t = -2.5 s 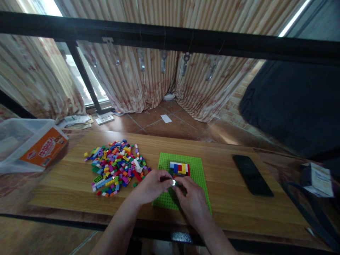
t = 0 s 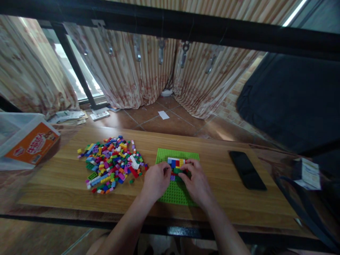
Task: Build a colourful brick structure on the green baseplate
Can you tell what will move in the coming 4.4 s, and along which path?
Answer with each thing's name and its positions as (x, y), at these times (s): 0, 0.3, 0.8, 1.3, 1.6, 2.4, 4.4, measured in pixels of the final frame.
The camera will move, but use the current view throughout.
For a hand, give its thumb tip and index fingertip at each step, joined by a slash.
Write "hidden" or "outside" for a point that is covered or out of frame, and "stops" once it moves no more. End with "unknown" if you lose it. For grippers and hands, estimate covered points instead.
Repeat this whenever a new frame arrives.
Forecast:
left hand: (168, 169)/(171, 173) (169, 169)/(172, 173) (171, 168)/(171, 171) (171, 168)/(171, 172) (170, 166)/(170, 174) (200, 186)/(197, 196) (129, 160)/(137, 161)
right hand: (181, 173)/(180, 171) (179, 172)/(178, 170) (178, 172)/(177, 169) (179, 173)/(175, 170) (195, 166)/(190, 162) (147, 177)/(144, 175) (137, 165)/(136, 164)

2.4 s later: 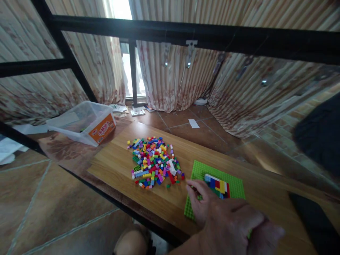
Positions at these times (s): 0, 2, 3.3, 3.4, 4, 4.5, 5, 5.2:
lime green brick: hidden hidden hidden hidden (177, 162) (182, 165) (212, 187) (230, 196)
left hand: (278, 231)/(265, 240) (184, 167)/(190, 170) (188, 161)/(188, 172) (189, 162)/(188, 172) (178, 152)/(181, 164) (185, 158)/(182, 166) (210, 176)/(204, 190) (213, 181)/(208, 191)
right hand: (187, 186)/(183, 183) (181, 171)/(176, 169) (186, 172)/(185, 166) (187, 173)/(185, 168) (179, 177)/(174, 176) (185, 176)/(180, 170) (212, 192)/(210, 182) (227, 199)/(226, 191)

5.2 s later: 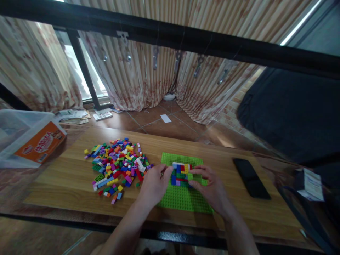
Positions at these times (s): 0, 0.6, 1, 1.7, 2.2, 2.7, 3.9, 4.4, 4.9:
left hand: (174, 168)/(172, 179) (178, 177)/(178, 173) (178, 179)/(178, 173) (179, 178)/(178, 172) (179, 179)/(178, 173) (179, 179)/(178, 173) (179, 179)/(178, 173) (180, 180)/(178, 175) (180, 181)/(178, 176)
right hand: (189, 180)/(188, 173) (188, 181)/(187, 175) (191, 181)/(185, 176) (192, 172)/(194, 166) (188, 172)/(191, 167) (195, 170)/(194, 166) (192, 173)/(194, 168) stops

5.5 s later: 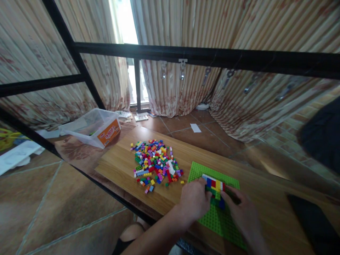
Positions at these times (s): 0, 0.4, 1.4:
left hand: (209, 193)/(207, 189) (208, 192)/(207, 187) (201, 187)/(198, 183)

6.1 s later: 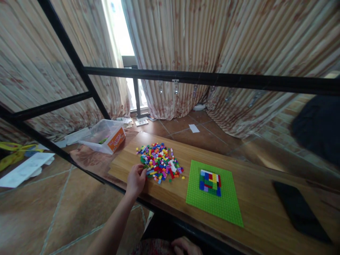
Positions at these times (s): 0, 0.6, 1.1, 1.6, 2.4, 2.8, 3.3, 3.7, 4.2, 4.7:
lime green brick: hidden (194, 207) (184, 202) (167, 182) hidden hidden hidden hidden hidden hidden
small red brick: hidden hidden hidden hidden hidden hidden hidden (182, 187) (206, 196) (211, 190)
left hand: (145, 168)/(144, 167) (195, 209)/(194, 217) (183, 199)/(180, 212) (140, 165)/(140, 158) (147, 166)/(146, 159) (158, 168)/(158, 167) (162, 167)/(160, 166) (186, 186)/(182, 184) (200, 197)/(200, 196) (204, 197)/(207, 191)

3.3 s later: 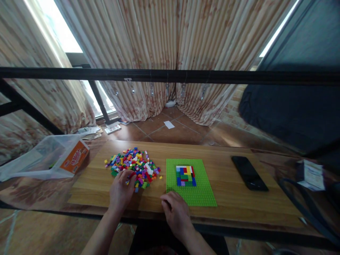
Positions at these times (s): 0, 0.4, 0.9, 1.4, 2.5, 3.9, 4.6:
small red brick: hidden (159, 190) (183, 191) (187, 182) (187, 181) (185, 185) (185, 185)
left hand: (136, 175)/(135, 175) (162, 188)/(160, 187) (177, 194)/(178, 192) (182, 191)/(184, 184) (182, 192)/(186, 180) (178, 198)/(183, 187) (180, 200)/(183, 188)
right hand: (165, 202)/(160, 202) (168, 199)/(164, 192) (186, 195)/(182, 188) (191, 184)/(188, 177) (190, 178)/(191, 183) (199, 192)/(199, 194) (199, 194)/(200, 194)

